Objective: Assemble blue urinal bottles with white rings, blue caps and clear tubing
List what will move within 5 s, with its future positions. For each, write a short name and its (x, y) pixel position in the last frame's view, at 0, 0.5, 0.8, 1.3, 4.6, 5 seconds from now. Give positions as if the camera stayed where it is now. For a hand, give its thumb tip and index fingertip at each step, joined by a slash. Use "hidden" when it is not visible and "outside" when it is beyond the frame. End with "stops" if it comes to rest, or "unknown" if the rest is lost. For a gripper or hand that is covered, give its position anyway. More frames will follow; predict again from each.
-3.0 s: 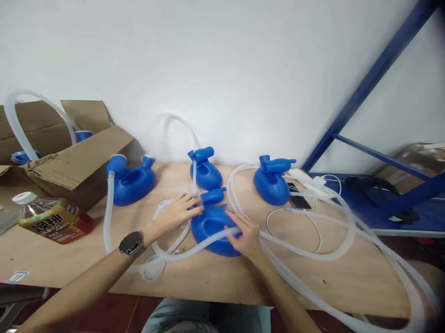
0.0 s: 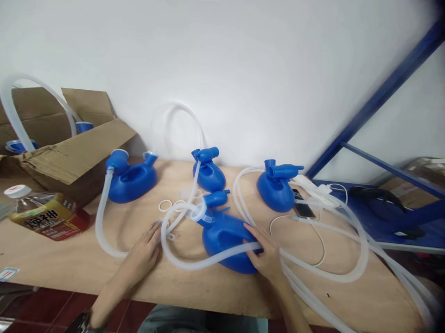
blue urinal bottle: (229, 242) (234, 247) (235, 251) (234, 252) (225, 250) (225, 250)
clear corrugated tube: (219, 257) (222, 263) (222, 275) (220, 288) (343, 285) (391, 310)
left hand: (155, 242)/(165, 225) (164, 222)/(169, 211) (196, 238)/(204, 211) (204, 229)/(200, 218) (239, 238)/(245, 217) (219, 209)/(219, 191)
right hand: (247, 238)/(242, 224) (250, 242)/(245, 228) (252, 245)/(246, 232) (252, 247)/(245, 233) (245, 240)/(236, 221) (270, 243)/(263, 237)

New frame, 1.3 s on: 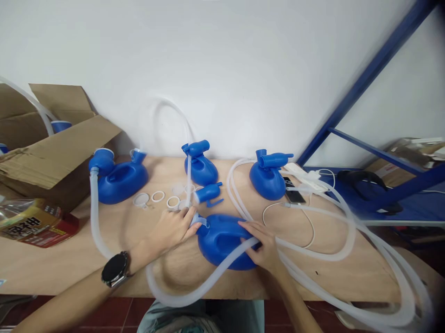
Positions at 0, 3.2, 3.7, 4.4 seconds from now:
blue urinal bottle: (227, 241) (211, 241) stops
blue funnel cap with handle: (208, 192) (208, 192) (211, 190) (203, 219)
clear corrugated tube: (214, 277) (320, 264) (365, 281) (356, 273)
left hand: (197, 223)/(192, 212) (226, 228)/(233, 207) (211, 202)/(211, 184) (192, 225)/(205, 202)
right hand: (243, 235)/(236, 223) (230, 230)/(221, 212) (258, 230)/(251, 225) (253, 212)/(251, 221)

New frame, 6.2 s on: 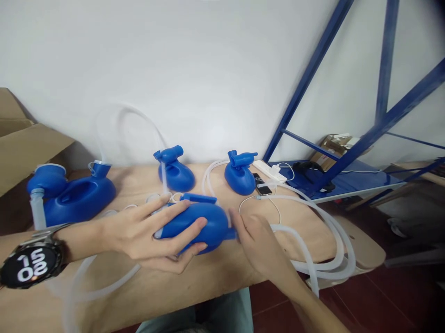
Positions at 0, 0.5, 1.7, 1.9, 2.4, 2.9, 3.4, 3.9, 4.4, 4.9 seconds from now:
blue funnel cap with handle: (193, 229) (209, 250) (196, 224) (191, 221) (181, 217) (177, 211) (152, 186) (130, 165) (148, 172) (182, 165)
clear corrugated tube: (306, 250) (305, 254) (295, 230) (287, 231) (238, 243) (236, 243) (221, 250) (207, 258) (213, 207) (206, 210)
translucent lid with strap: (153, 200) (153, 200) (153, 200) (153, 200) (153, 200) (153, 200) (153, 200) (153, 200) (148, 200) (143, 199)
left hand: (183, 238)/(192, 247) (191, 256)/(217, 233) (195, 238)/(201, 205) (192, 235)/(198, 203) (188, 233)/(193, 198) (181, 223)/(191, 197) unknown
right hand: (232, 209)/(238, 241) (242, 207)/(250, 242) (237, 223)/(237, 209) (231, 219)/(224, 205) (221, 207)/(208, 195) (215, 211)/(211, 198) (229, 248)/(218, 233) (219, 230)/(223, 202) (164, 187)/(166, 160) (190, 180)/(195, 157)

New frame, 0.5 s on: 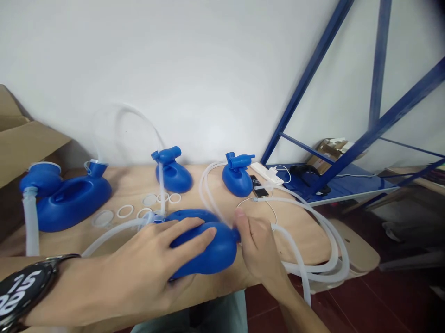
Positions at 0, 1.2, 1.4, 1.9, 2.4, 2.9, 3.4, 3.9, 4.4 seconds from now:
blue funnel cap with handle: (203, 250) (191, 224) (186, 221) (176, 217) (172, 211) (147, 186) (126, 164) (144, 172) (178, 165)
clear corrugated tube: (298, 254) (289, 231) (281, 231) (232, 244) (230, 244) (216, 251) (201, 259) (209, 207) (202, 210)
translucent lid with strap: (149, 201) (149, 201) (149, 201) (149, 201) (149, 201) (149, 201) (149, 201) (145, 200) (139, 199)
left hand: (186, 257)/(212, 233) (190, 238)/(197, 205) (187, 235)/(194, 203) (183, 233)/(189, 198) (176, 223)/(187, 197) unknown
right hand: (238, 208)/(245, 242) (232, 224)/(232, 210) (227, 220)/(219, 206) (216, 207)/(204, 196) (211, 212)/(207, 198) (225, 249)/(213, 234) (215, 231)/(219, 203) (160, 187)/(162, 160) (187, 180)/(193, 158)

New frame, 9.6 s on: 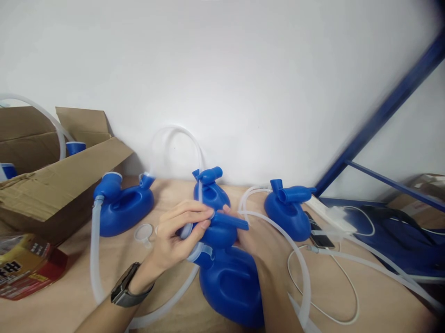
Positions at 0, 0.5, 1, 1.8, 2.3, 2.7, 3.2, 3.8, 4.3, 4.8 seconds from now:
blue urinal bottle: (232, 285) (232, 285) (232, 285) (232, 285) (232, 285) (232, 285) (232, 285) (238, 281) (249, 295) (250, 295)
blue funnel cap with handle: (218, 231) (218, 234) (213, 227) (181, 225) (187, 224) (202, 221) (205, 229) (209, 237) (235, 269) (231, 256)
clear corrugated tube: hidden (308, 274) (327, 282) (370, 300) outside outside outside outside outside outside
translucent lid with strap: (188, 229) (187, 225) (185, 218) (132, 224) (143, 220) (161, 221) (170, 235) (182, 252) (227, 299) (223, 279)
left hand: (208, 219)/(217, 217) (211, 222)/(209, 224) (209, 219)/(211, 204) (163, 236)/(168, 216) (169, 230)/(176, 210) (188, 240)/(187, 183) unknown

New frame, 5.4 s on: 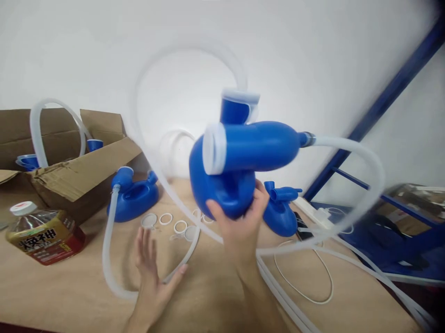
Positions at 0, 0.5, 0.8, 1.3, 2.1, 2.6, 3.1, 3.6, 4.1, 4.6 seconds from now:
blue urinal bottle: (222, 180) (179, 191) (181, 196) (182, 195) (186, 193) (193, 196) stops
blue funnel cap with handle: (256, 146) (183, 160) (184, 172) (182, 171) (186, 170) (192, 172) stops
clear corrugated tube: (278, 251) (174, 270) (178, 269) (184, 240) (201, 219) (200, 228) stops
translucent lid with strap: (213, 149) (166, 160) (171, 172) (170, 172) (174, 170) (182, 174) stops
blue urinal bottle with funnel: (211, 193) (211, 193) (211, 193) (211, 193) (227, 191) (248, 290) (235, 288) (233, 266) (233, 261) (237, 268)
white ring: (180, 227) (180, 227) (180, 227) (180, 227) (180, 227) (180, 227) (180, 227) (180, 232) (208, 234) (221, 246)
left hand: (178, 260)/(143, 238) (146, 222)/(146, 215) (150, 226)/(121, 216) (168, 209)/(163, 196) (184, 199)/(181, 187) (174, 208)/(172, 198) (173, 232)/(180, 229) (178, 234)/(182, 238) (201, 238)/(207, 220) (218, 253)/(225, 235)
right hand: (213, 199)/(242, 185) (169, 189)/(185, 183) (174, 195)/(189, 191) (175, 189)/(188, 183) (234, 189)/(237, 187) (273, 280)/(266, 263) (256, 269)/(245, 260) (257, 242)/(250, 226) (239, 261)/(248, 233) (251, 251)/(246, 235)

